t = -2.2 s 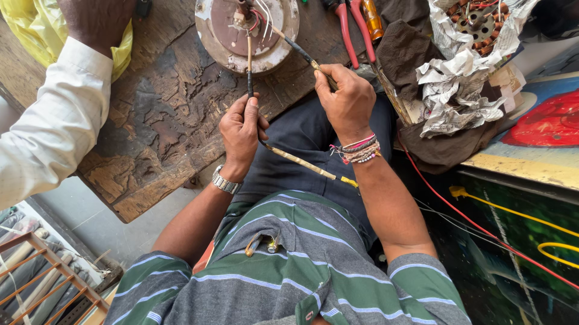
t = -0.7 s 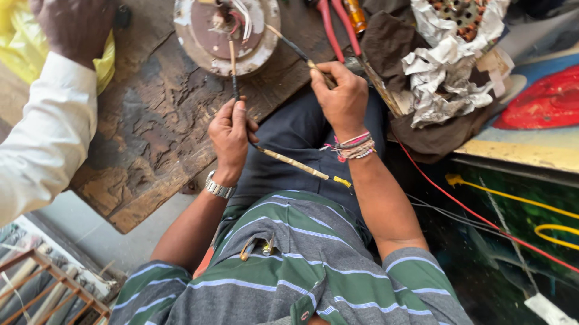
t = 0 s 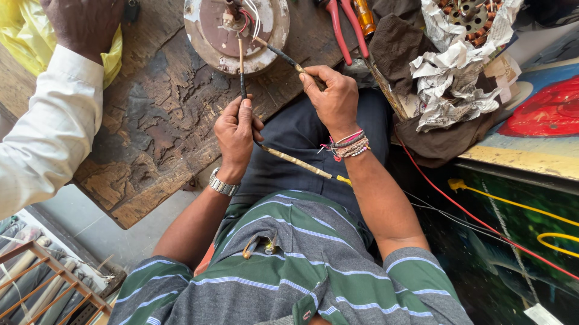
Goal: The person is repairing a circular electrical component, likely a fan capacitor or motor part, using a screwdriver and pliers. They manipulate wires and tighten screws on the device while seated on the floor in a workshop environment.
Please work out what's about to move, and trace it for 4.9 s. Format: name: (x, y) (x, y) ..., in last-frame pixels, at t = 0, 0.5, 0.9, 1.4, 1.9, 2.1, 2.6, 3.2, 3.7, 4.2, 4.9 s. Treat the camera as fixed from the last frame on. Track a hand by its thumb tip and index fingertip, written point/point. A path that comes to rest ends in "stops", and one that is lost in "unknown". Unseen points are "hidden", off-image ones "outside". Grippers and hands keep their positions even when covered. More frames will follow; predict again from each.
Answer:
taped test probe lead: (284, 57) (295, 55) (298, 57) (292, 58) (291, 58) (295, 56) (286, 59) (297, 57) (295, 57) (297, 54) (287, 61)
right hand: (302, 74)/(306, 70) (310, 72)/(315, 71) (312, 73)/(317, 73) (306, 74)/(311, 75) (307, 74)/(311, 74) (309, 72)/(313, 74) (304, 76)/(307, 76) (312, 75)/(316, 75) (311, 74)/(315, 75) (313, 72)/(317, 73) (304, 79)/(306, 80)

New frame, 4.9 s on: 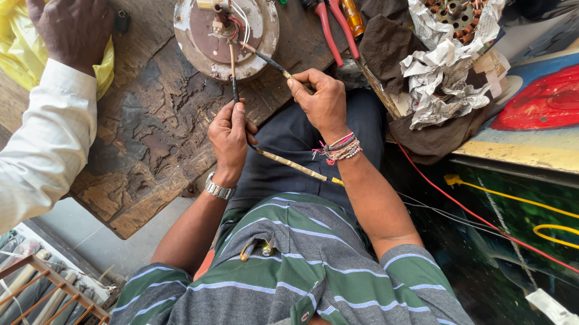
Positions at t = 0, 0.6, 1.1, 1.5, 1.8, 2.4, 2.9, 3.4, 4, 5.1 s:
round fan motor housing: (226, 31) (226, 31) (226, 31) (226, 31) (226, 31) (226, 31) (226, 31) (226, 31) (226, 31) (235, 71)
taped test probe lead: (234, 89) (234, 89) (235, 89) (236, 91) (246, 98) (339, 114) (257, 130) (313, 106) (391, 211) hidden
taped test probe lead: (272, 62) (273, 63) (272, 63) (255, 88) (283, 89) (349, 110) (262, 131) (315, 109) (399, 206) hidden
left hand: (240, 105)/(246, 101) (240, 105)/(246, 100) (240, 105)/(246, 100) (241, 106)/(246, 101) (253, 117)/(258, 115) (349, 144)/(349, 144) (274, 145)/(274, 146) (316, 132)/(317, 134) (339, 198)/(344, 185) (195, 89)/(183, 74)
right hand: (290, 80)/(293, 81) (291, 81)/(292, 83) (290, 81)/(291, 82) (283, 102)/(279, 99) (299, 111)/(296, 107) (354, 166)/(358, 155) outside unknown

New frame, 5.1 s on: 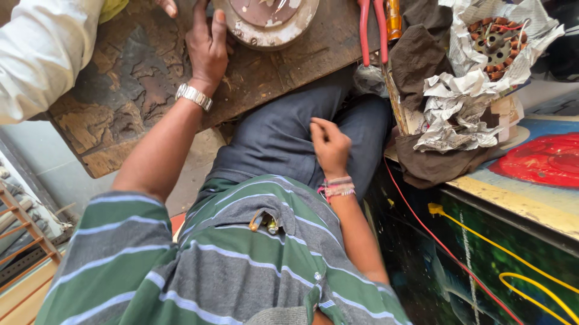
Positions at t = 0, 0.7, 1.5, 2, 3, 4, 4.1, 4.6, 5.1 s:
round fan motor housing: (267, 9) outside stops
left hand: (219, 12)/outside (239, 28)/outside (223, 18)/outside (230, 22)/outside (232, 22)/outside (223, 13)/outside (223, 13)/outside (210, 14)/(210, 12) (235, 25)/outside
right hand: (320, 125)/(321, 120) (329, 115)/(328, 112) stops

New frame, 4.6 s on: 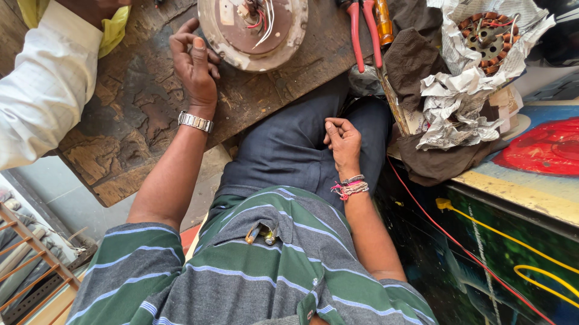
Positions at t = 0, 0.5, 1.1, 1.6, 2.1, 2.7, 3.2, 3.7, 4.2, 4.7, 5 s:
black-handled screwdriver: (343, 3) (343, 3) hidden hidden hidden outside outside outside outside (367, 1) outside
left hand: (198, 39)/(198, 37) (224, 47)/(198, 21) (214, 40)/(195, 16) (205, 16)/outside (204, 21)/outside (206, 22)/outside (206, 21)/outside (212, 20)/outside (216, 15)/outside (218, 14)/outside (214, 19)/outside
right hand: (327, 124)/(326, 121) (327, 123)/(325, 121) (351, 78)/(354, 73) outside outside outside outside outside outside outside outside

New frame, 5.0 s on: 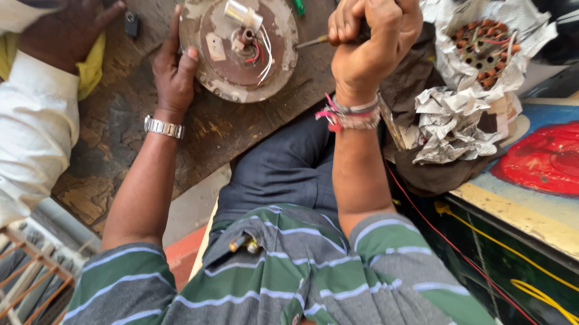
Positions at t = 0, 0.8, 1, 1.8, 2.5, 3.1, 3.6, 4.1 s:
black-handled screwdriver: (337, 37) (403, 81) (365, 50) (321, 41) stops
amber-handled screwdriver: (370, 34) (370, 34) (370, 34) (374, 26) (298, 171) (364, 134) (307, 184) (337, 167)
left hand: (195, 51)/(177, 11) (196, 39)/(182, 5) (194, 36)/(182, 3) (180, 39)/(169, 20) (290, 119)/(300, 112) (273, 138)/(293, 127) (284, 188)/(293, 178) (293, 172)/(297, 162)
right hand: outside/(356, 23) (389, 67)/(405, 61) (342, 77)/(347, 57) (378, 37)/(392, 16) (293, 181)/(290, 163) (353, 141)/(367, 122) (308, 196)/(312, 175) (328, 174)/(341, 154)

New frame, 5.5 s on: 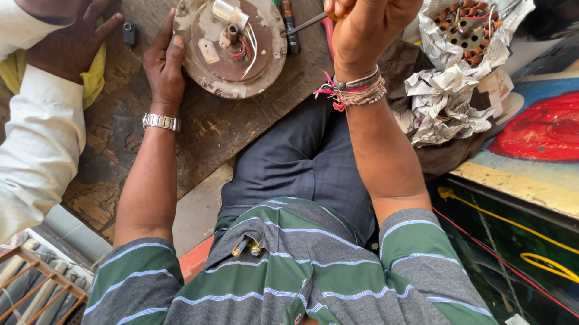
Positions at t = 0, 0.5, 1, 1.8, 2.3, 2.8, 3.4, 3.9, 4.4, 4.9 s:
round fan motor housing: (231, 43) (231, 44) (231, 44) (233, 44) (233, 36) (230, 38) (235, 37) (230, 34) (236, 40) (236, 32)
amber-handled screwdriver: hidden hidden (328, 4) (334, 2) (339, 0) outside outside outside (341, 4) outside
left hand: (179, 40)/(172, 13) (180, 41)/(173, 14) (179, 40)/(171, 13) (181, 41)/(173, 13) (178, 37)/(169, 4) (178, 39)/(173, 11) (182, 38)/(174, 6) (178, 33)/(171, 2) (185, 38)/(176, 7) (182, 33)/outside

